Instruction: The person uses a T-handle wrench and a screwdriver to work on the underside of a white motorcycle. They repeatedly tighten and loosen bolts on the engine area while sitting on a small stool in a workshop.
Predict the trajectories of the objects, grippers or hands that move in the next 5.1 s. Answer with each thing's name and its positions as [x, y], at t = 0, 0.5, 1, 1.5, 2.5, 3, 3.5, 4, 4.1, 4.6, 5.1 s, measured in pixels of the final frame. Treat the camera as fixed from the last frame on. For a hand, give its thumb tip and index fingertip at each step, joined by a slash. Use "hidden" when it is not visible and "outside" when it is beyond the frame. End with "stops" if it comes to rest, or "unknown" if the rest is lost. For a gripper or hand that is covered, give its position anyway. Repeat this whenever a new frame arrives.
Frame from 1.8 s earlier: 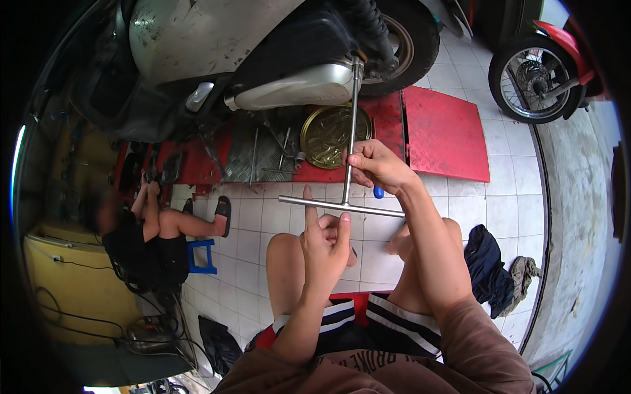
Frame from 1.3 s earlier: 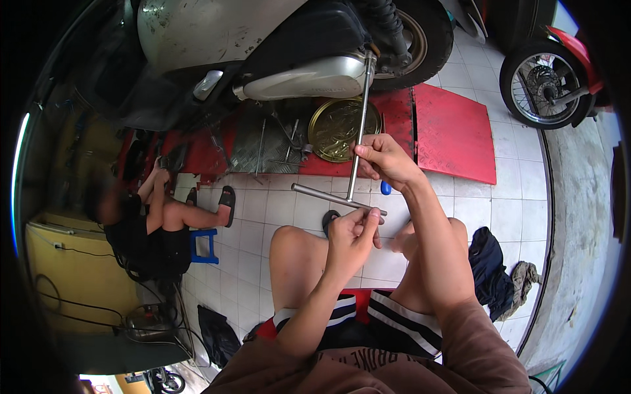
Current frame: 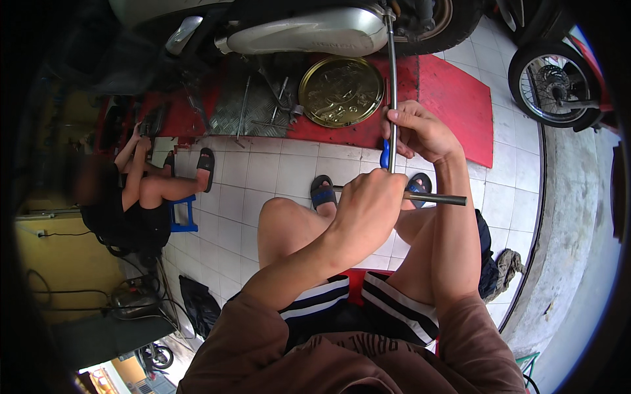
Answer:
steel T-handle socket wrench: [393, 108] [386, 118] [424, 91] [398, 106] [398, 108] [408, 107] [392, 116] [391, 117] [391, 116] [381, 119] [379, 115]
small steel bolt: hidden hidden hidden hidden hidden [348, 103] [329, 83] [331, 81] [329, 79] [318, 76] [319, 75]
left hand: [385, 199]/[394, 194] [377, 217]/[396, 210] [353, 127]/[355, 117] [355, 134]/[351, 124] [356, 132]/[351, 124] [356, 114]/[353, 108] [325, 81]/[324, 76] [326, 77]/[323, 71] stops
right hand: [389, 109]/[389, 136] [379, 162]/[386, 172] [421, 101]/[429, 132] [403, 117]/[421, 145] [402, 119]/[421, 146] [410, 118]/[426, 142] [397, 126]/[408, 135] [404, 133]/[404, 132] [405, 133]/[404, 132] [399, 136]/[398, 135] [398, 137]/[398, 135]

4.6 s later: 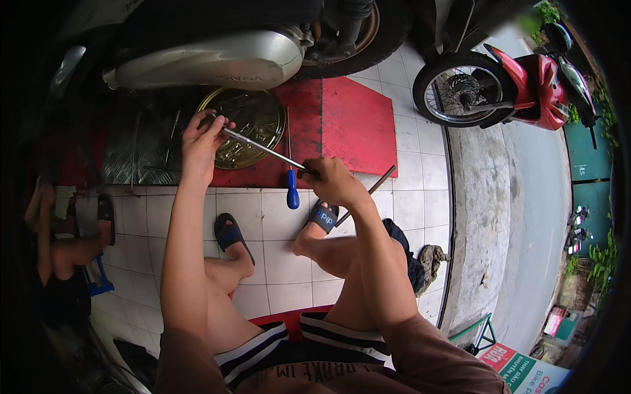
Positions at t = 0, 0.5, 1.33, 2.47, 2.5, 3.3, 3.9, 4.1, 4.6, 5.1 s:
steel T-handle socket wrench: [284, 160] [281, 155] [278, 156] [275, 157] [273, 157] [259, 142] [253, 131] [245, 130] [230, 134] [192, 158]
small steel bolt: [211, 115] [212, 114] [213, 115] [229, 71] [229, 70] [194, 43] hidden hidden hidden hidden
left hand: [219, 118]/[219, 111] [216, 115]/[214, 111] [221, 115]/[220, 113] [233, 81]/[213, 74] [233, 80]/[212, 73] [226, 55]/[211, 48] [221, 43]/[208, 32] [216, 43]/[208, 30] [200, 55]/[222, 67] [195, 65]/[210, 65]
right hand: [305, 176]/[303, 173] [304, 177]/[303, 173] [303, 177]/[304, 177] [296, 182]/[290, 188] [295, 182]/[289, 187] [258, 157]/[260, 167] [214, 131]/[217, 154] [200, 130]/[203, 154] [176, 109]/[167, 128] [170, 229]/[177, 225]

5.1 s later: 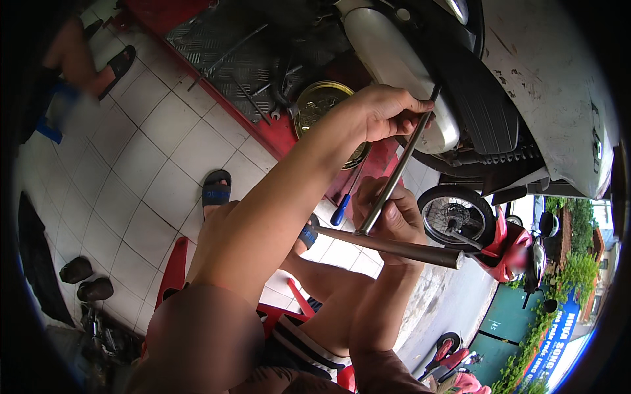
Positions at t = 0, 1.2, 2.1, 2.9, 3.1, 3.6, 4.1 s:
steel T-handle socket wrench: [402, 163] [387, 139] [379, 141] [373, 139] [377, 142] [389, 145] [385, 144]
left hand: [433, 105]/[430, 110] [313, 257]/[302, 206] [312, 277]/[309, 225] [322, 226]/[319, 240] [317, 216]/[356, 228] [333, 217]/[359, 188] [310, 232]/[320, 239]
right hand: [394, 208]/[363, 198] [365, 173]/[343, 171] [370, 158]/[343, 155] [371, 149]/[346, 144] [373, 151]/[346, 142] [378, 151]/[350, 141] [382, 150]/[352, 140]

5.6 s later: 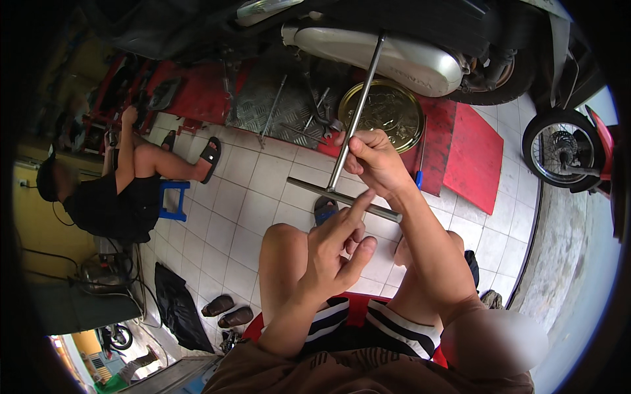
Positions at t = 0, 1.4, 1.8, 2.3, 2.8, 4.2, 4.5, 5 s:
steel T-handle socket wrench: [356, 117] [365, 120] [354, 115] [325, 167] [416, 138] [397, 132] [378, 128] [364, 126]
small steel bolt: hidden hidden hidden hidden hidden [314, 105] [311, 95] [302, 93]
left hand: [365, 230]/[352, 184] [363, 221]/[340, 176] [335, 181]/[329, 155] [377, 247]/[382, 212] [390, 157]/[385, 156] [314, 111]/[320, 103] [317, 97]/[320, 97] [305, 96]/[309, 95]
right hand: [350, 139]/[333, 146] [371, 127]/[349, 134] [352, 127]/[334, 137] [328, 185]/[331, 198] [411, 143]/[420, 145] [407, 136]/[413, 144] [394, 133]/[402, 140] [381, 133]/[388, 143]

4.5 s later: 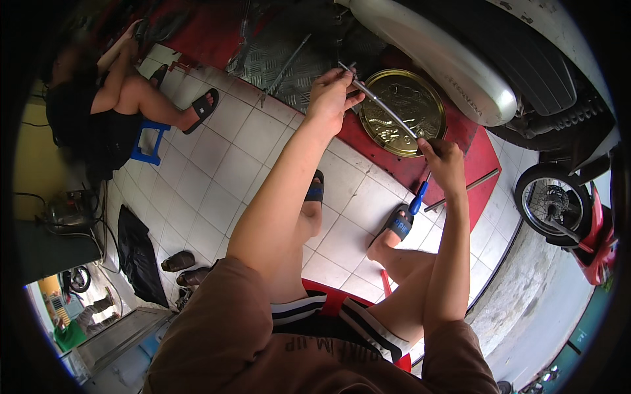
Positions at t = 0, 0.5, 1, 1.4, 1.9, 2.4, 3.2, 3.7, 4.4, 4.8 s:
steel T-handle socket wrench: [406, 129] [392, 122] [405, 132] [405, 126] [409, 130] [420, 124] [428, 108] [373, 92] [312, 87] [323, 87]
small steel bolt: [344, 67] [333, 62] [347, 66] [364, 47] [412, 28] [413, 14] hidden hidden hidden hidden
left hand: [350, 72]/[353, 73] [337, 67]/[342, 67] [356, 74]/[359, 75] [380, 82]/[365, 57] [396, 86]/[403, 40] [412, 67]/[413, 22] [427, 56]/[425, 13] [337, 172]/[343, 164] [280, 130]/[272, 138] [309, 233]/[324, 181]
right hand: [421, 140]/[424, 148] [407, 135]/[409, 146] [416, 143]/[416, 154] [414, 141]/[408, 156] [411, 145]/[395, 158] [416, 136]/[401, 151] [413, 96]/[398, 110] [396, 40]/[385, 50] [300, 120]/[298, 128] [320, 108]/[300, 109]

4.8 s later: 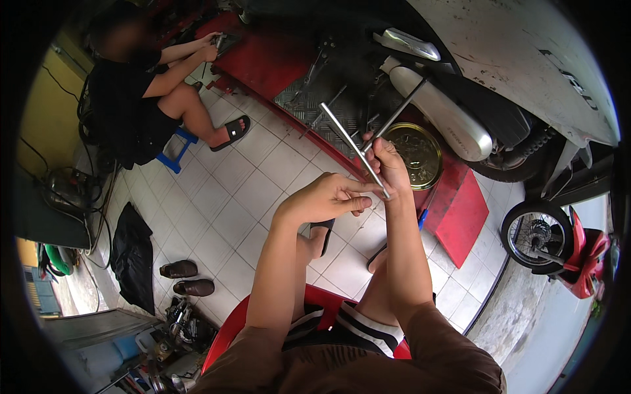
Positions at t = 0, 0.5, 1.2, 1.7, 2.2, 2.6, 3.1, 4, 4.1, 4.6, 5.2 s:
left hand: [368, 209]/[376, 182] [369, 183]/[381, 159] [351, 176]/[352, 155] [351, 157]/[359, 154] [379, 206]/[387, 186] [369, 187]/[367, 166] [372, 185]/[372, 159] [366, 175]/[366, 161] [363, 172]/[371, 151] [368, 167]/[373, 157] [370, 171]/[374, 154]
right hand: [379, 138]/[363, 138] [368, 138]/[358, 139] [379, 139]/[365, 138] [388, 137]/[373, 136] [374, 151]/[361, 154] [384, 142]/[371, 142] [389, 139]/[376, 139] [401, 135]/[386, 133] [402, 136]/[388, 134] [400, 134]/[385, 133] [377, 142]/[368, 143]

